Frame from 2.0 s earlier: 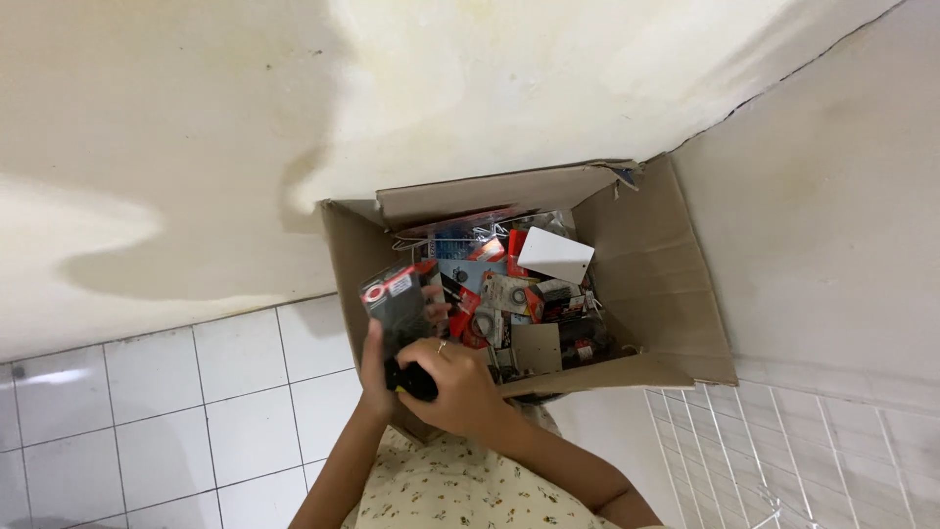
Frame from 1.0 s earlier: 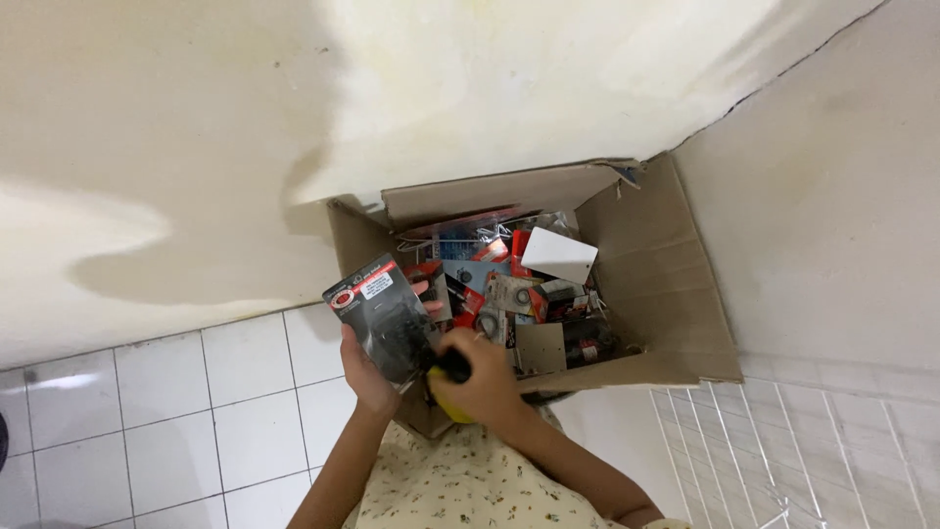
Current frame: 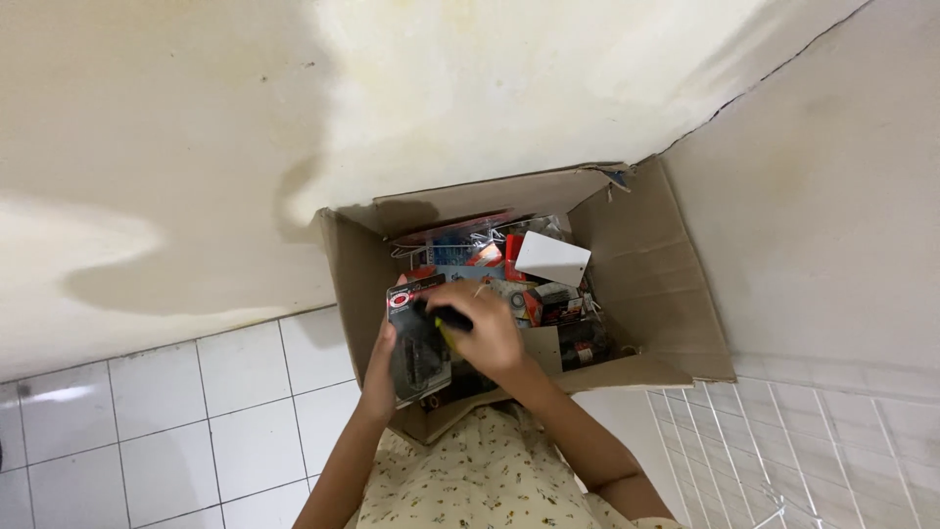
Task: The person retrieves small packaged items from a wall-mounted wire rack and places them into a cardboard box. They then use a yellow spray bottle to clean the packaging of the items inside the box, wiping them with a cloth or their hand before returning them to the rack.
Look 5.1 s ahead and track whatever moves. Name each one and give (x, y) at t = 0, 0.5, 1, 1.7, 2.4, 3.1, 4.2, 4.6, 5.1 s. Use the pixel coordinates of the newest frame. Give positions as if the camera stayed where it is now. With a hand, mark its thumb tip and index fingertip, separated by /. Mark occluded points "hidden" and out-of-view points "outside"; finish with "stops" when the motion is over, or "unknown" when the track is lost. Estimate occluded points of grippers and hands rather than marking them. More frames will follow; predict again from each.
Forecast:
black blister pack with red stripe: (417, 341) (425, 347) (424, 363) (436, 350) (439, 358) (424, 335) (412, 314) (405, 315) (417, 328)
yellow cloth with black brush: (449, 325) (460, 338) (439, 349) (471, 347) (462, 330) (470, 342) (424, 383) (481, 344) (480, 337)
left hand: (389, 322)/(398, 284) (405, 326)/(412, 286) (410, 331)/(432, 325) (428, 329)/(428, 292) (420, 325)/(427, 291) (394, 318)/(395, 284) (377, 311)/(383, 286) (359, 312)/(366, 290) (361, 311)/(418, 282)
right hand: (437, 319)/(433, 303) (453, 312)/(447, 295) (413, 328)/(414, 309) (455, 328)/(462, 295) (460, 325)/(442, 316) (459, 338)/(451, 319) (418, 397)/(421, 371) (472, 324)/(493, 312) (459, 316)/(475, 294)

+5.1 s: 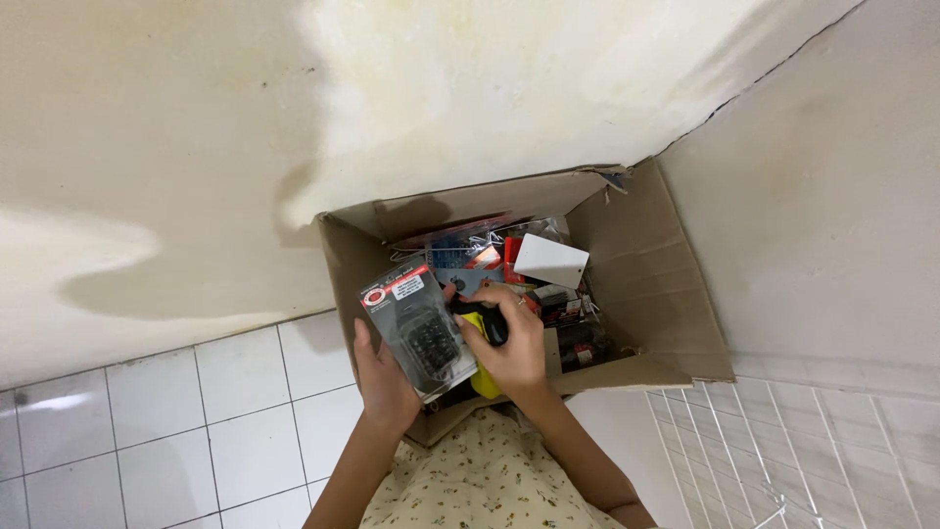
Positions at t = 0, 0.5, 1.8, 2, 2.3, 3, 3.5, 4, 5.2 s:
black blister pack with red stripe: (419, 331) (425, 334) (416, 315) (419, 311) (423, 307) (424, 331) (432, 355) (431, 369) (439, 381)
yellow cloth with black brush: (482, 341) (480, 348) (466, 370) (434, 372) (437, 357) (449, 330) (454, 348) (461, 343) (473, 337)
left hand: (362, 314)/(419, 285) (377, 323)/(438, 290) (396, 322)/(426, 288) (389, 355)/(427, 341) (396, 344)/(436, 321) (407, 325)/(393, 282) (393, 323)/(402, 267) (406, 318)/(428, 276) (429, 338)/(430, 282)
right hand: (461, 319)/(477, 297) (457, 309)/(474, 305) (464, 328)/(469, 316) (416, 343)/(435, 337) (420, 314)/(437, 314) (446, 335)/(449, 298) (436, 352)/(434, 338) (438, 341)/(436, 332) (453, 325)/(449, 309)

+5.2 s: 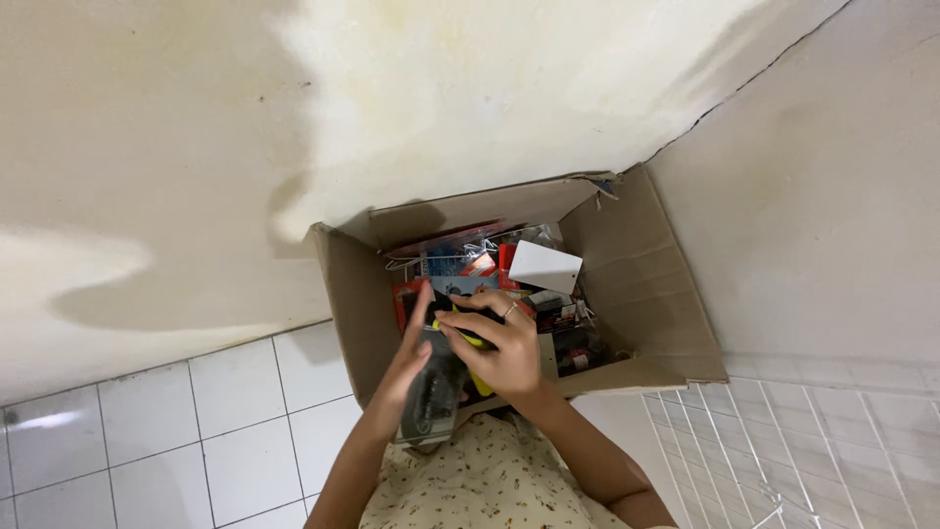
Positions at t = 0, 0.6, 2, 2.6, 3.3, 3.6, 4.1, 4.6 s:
black blister pack with red stripe: (432, 382) (411, 362) (387, 322) (419, 334) (433, 321) (391, 318) (416, 317) (387, 330)
yellow cloth with black brush: (466, 338) (467, 342) (455, 391) (469, 373) (441, 370) (425, 392) (465, 371) (449, 371)
left hand: (422, 339)/(423, 284) (379, 328)/(404, 279) (338, 315)/(342, 262) (376, 325)/(384, 271) (410, 317)/(417, 269) (352, 323)/(356, 269) (391, 311)/(373, 281) (352, 330)/(395, 273)
right hand: (445, 326)/(442, 310) (447, 335)/(443, 319) (435, 386)/(451, 373) (460, 330)/(475, 323) (434, 347)/(441, 341) (410, 389)/(430, 390) (447, 349)/(471, 327) (442, 335)/(452, 323)

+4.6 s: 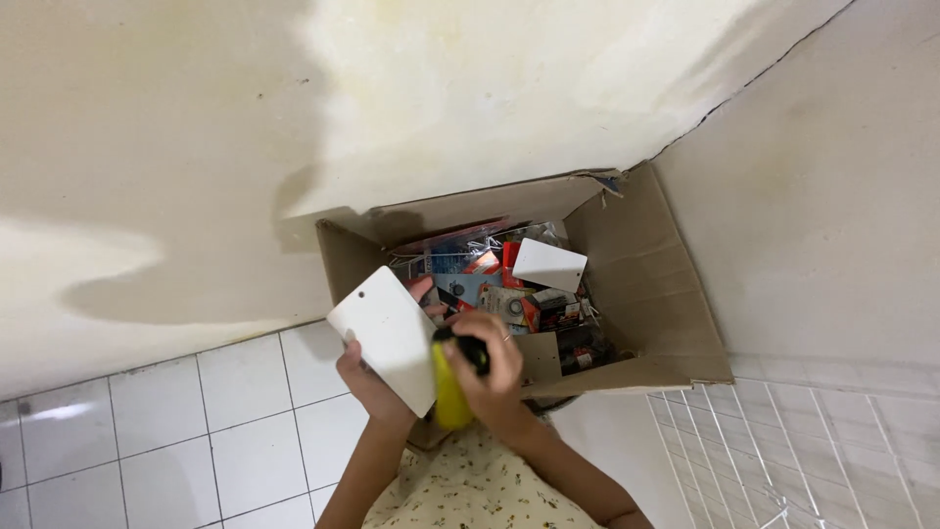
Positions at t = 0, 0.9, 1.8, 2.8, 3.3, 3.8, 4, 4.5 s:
black blister pack with red stripe: (388, 338) (403, 330) (393, 374) (384, 353) outside outside outside outside
yellow cloth with black brush: (454, 376) (421, 407) (415, 362) (473, 362) stops
left hand: (352, 338)/(395, 280) (356, 351)/(407, 287) (394, 376)/(401, 341) (382, 303)/(393, 309) outside outside outside outside
right hand: (444, 342)/(453, 329) (399, 380)/(407, 368) (405, 320)/(414, 311) outside/(431, 498) outside outside outside outside

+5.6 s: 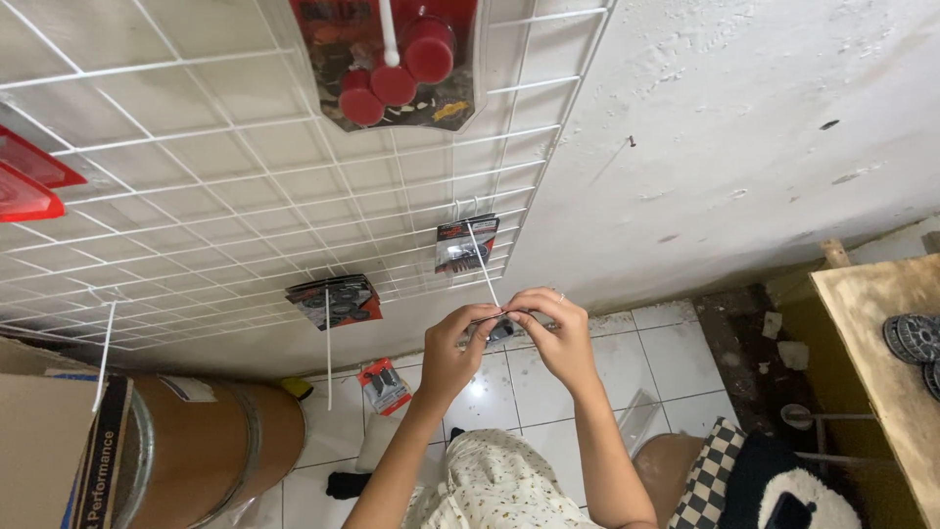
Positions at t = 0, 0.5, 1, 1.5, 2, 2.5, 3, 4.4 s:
black blister pack with red stripe: (496, 326) (473, 294) (462, 255) (484, 239) hidden hidden hidden hidden
left hand: (496, 321)/(496, 310) (468, 281)/(462, 270) (446, 223)/(433, 217) (426, 405)/(423, 397) outside outside outside outside
right hand: (514, 315)/(513, 308) (490, 272)/(491, 263) (467, 221)/(469, 211) (472, 338)/(492, 323) outside/(180, 522) outside outside outside

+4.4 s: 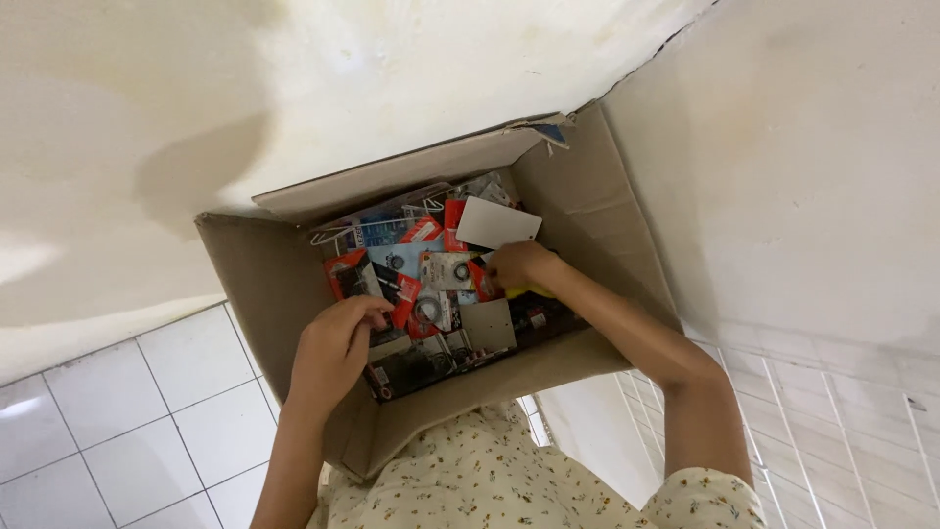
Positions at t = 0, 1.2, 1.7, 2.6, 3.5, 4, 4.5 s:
yellow cloth with black brush: (517, 288) (513, 289) (493, 266) (429, 294) (446, 296) (464, 293) (470, 298)
orange and white spring pack: (455, 272) (432, 281) (402, 268) (407, 281) (414, 313) (411, 319) (414, 325)
left hand: (364, 324)/(385, 305) (386, 307)/(388, 297) (385, 309)/(383, 275) (411, 332)/(411, 280) (408, 335)/(403, 282) (409, 340)/(415, 282) (408, 346)/(417, 286)
right hand: (497, 286)/(494, 281) (473, 253)/(469, 255) (495, 242)/(506, 202) (421, 311)/(403, 300) (428, 301)/(421, 292) (445, 271)/(439, 265) (445, 284)/(437, 274)

